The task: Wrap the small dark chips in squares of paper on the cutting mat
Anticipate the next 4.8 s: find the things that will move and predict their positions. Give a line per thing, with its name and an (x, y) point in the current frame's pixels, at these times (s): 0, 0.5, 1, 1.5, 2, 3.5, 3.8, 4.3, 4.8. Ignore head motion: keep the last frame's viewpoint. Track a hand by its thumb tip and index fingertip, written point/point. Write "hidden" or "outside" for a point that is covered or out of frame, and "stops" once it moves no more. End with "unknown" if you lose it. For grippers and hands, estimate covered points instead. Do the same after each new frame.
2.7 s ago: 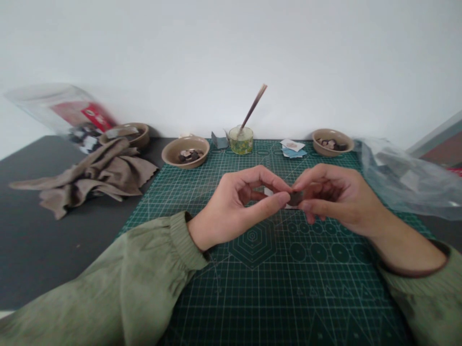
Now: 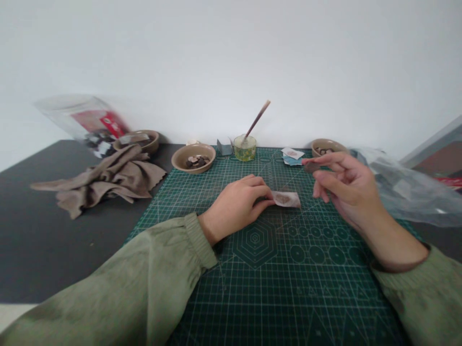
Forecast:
small dark chip: (306, 166) (339, 150) (338, 147) (337, 147) (338, 147) (330, 151) stops
worn gray-brown paper piece: (286, 199) (300, 148) (306, 152) (306, 152) (305, 153) (289, 196) (301, 195) (291, 201) (292, 201)
left hand: (273, 201)/(273, 201) (290, 150)/(290, 152) (297, 163)/(277, 157) (292, 162)/(278, 157) (290, 149)/(283, 144) (262, 205)/(273, 203) (261, 189)/(276, 182) (270, 207)/(275, 189) (263, 202)/(273, 198)
right hand: (313, 173)/(316, 163) (343, 147)/(341, 147) (342, 147)/(336, 147) (341, 146)/(336, 149) (343, 145)/(337, 148) (333, 152)/(332, 152) (331, 152)/(330, 152) stops

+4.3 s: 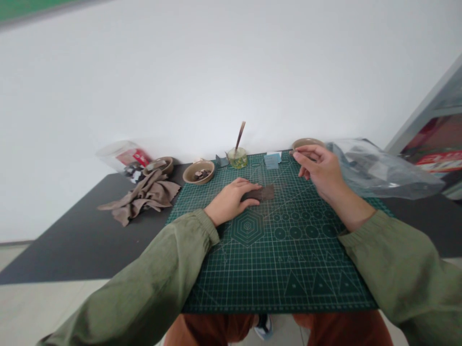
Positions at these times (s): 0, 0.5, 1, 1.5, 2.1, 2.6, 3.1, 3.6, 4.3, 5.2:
worn gray-brown paper piece: (263, 193) (263, 193) (261, 188) (261, 196) (261, 198) (241, 210) (241, 195) (272, 150) (272, 156) (274, 153)
left hand: (260, 202)/(263, 188) (253, 199)/(262, 195) (253, 195)/(263, 192) (249, 202)/(263, 201) (258, 198)/(262, 196) (254, 206)/(256, 205) (253, 192)/(255, 190) (268, 155)/(273, 151) (268, 164)/(268, 155) (283, 164)/(275, 154)

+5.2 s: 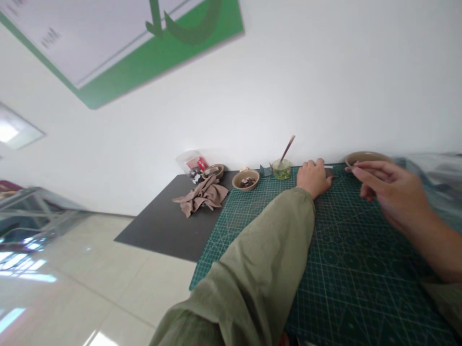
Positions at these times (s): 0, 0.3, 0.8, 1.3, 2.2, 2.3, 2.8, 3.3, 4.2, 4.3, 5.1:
small dark chip: (350, 169) (353, 168) (354, 166) (355, 165) (355, 164) (356, 163) (362, 163) (357, 166) stops
worn gray-brown paper piece: (329, 166) (331, 164) (341, 175) (341, 175) (341, 175) (341, 175) (341, 175) (341, 175) (341, 175) (341, 175) hidden
blue paper square with pale back: hidden hidden hidden hidden (322, 162) (323, 160) (330, 147) (308, 207) stops
white paper square with brown smudge: hidden hidden hidden hidden hidden hidden (326, 166) (326, 166) (332, 145) (334, 156) (330, 177)
left hand: (333, 177)/(324, 166) (336, 169)/(324, 158) (331, 168)/(326, 159) unknown
right hand: (352, 171)/(355, 167) (354, 169)/(357, 166) (356, 166)/(358, 166) (356, 165)/(358, 165) (356, 165)/(358, 166) (357, 165)/(359, 166) (363, 162)/(365, 162) (358, 166)/(361, 165) (360, 163)/(363, 163) (362, 162)/(364, 163) (356, 165)/(359, 165)

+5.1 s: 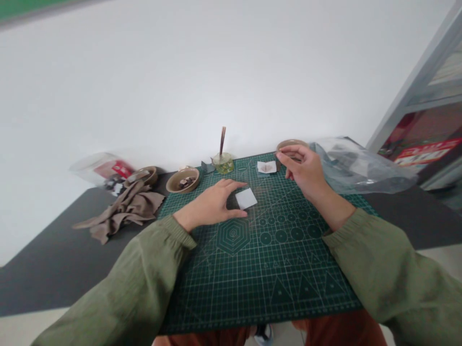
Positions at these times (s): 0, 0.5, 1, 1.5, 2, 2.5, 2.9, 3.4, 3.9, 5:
small dark chip: (278, 153) (273, 163) (257, 183) (260, 195) (247, 201) stops
blue paper square with pale back: (246, 199) (245, 205) (241, 207) (245, 215) (232, 196) (241, 194) (236, 196) (237, 196) (234, 194) (237, 191)
left hand: (248, 212)/(249, 185) (244, 204)/(242, 191) (241, 220)/(247, 198) (249, 220)/(243, 206) (226, 197)/(223, 203) (242, 200)/(240, 202) (237, 195)/(242, 193) (238, 194)/(243, 195) (231, 190)/(241, 194) (233, 192)/(235, 189)
right hand: (276, 154)/(281, 153) (270, 165)/(275, 162) (254, 187)/(258, 182) (260, 196)/(258, 190) (243, 208)/(237, 193) (247, 191)/(248, 184) (246, 195)/(246, 200) (248, 190)/(243, 192) (249, 197)/(241, 196) (243, 190)/(248, 190)

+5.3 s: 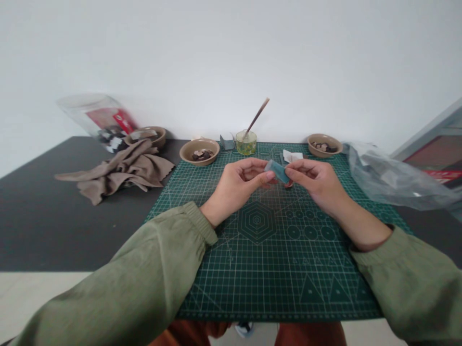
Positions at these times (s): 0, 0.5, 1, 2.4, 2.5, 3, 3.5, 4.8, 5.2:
left hand: (278, 174)/(272, 169) (276, 172)/(268, 174) (273, 169)/(268, 172) (277, 177)/(273, 176) (277, 178)/(273, 176) (279, 181)/(265, 177) (278, 180)/(261, 171) (278, 176)/(273, 173) (278, 178)/(273, 173)
right hand: (283, 172)/(282, 174) (276, 186)/(276, 174) (284, 169)/(284, 180) (282, 177)/(281, 161) (279, 181)/(277, 162) (277, 181)/(274, 182) (280, 178)/(277, 160) (281, 176)/(277, 175) (279, 179)/(279, 177)

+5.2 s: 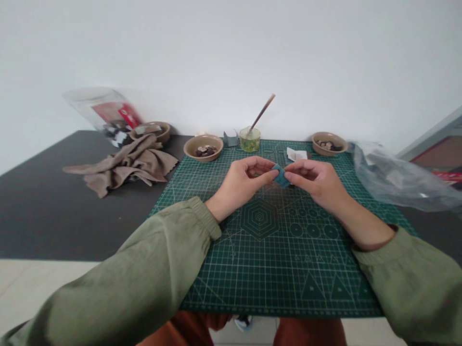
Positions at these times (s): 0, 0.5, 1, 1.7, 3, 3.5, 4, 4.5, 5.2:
blue paper square with pale back: (281, 176) (282, 174) (283, 171) (280, 171) (279, 172) (280, 172) (279, 178) (279, 183) (279, 189)
left hand: (282, 175)/(277, 170) (282, 174)/(274, 171) (285, 176)/(278, 166) (285, 175)/(279, 175) (285, 171)/(280, 175) (284, 172)/(279, 170) (284, 175)/(276, 175) (281, 174)/(273, 176) (287, 184)/(279, 182)

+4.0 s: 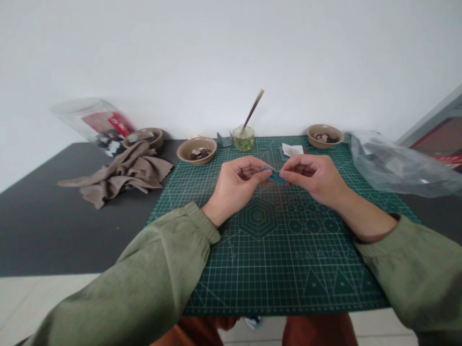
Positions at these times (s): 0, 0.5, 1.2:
blue paper square with pale back: (274, 176) (274, 180) (275, 187)
left hand: (278, 172)/(271, 172) (275, 171)/(268, 174) (283, 181)/(274, 179)

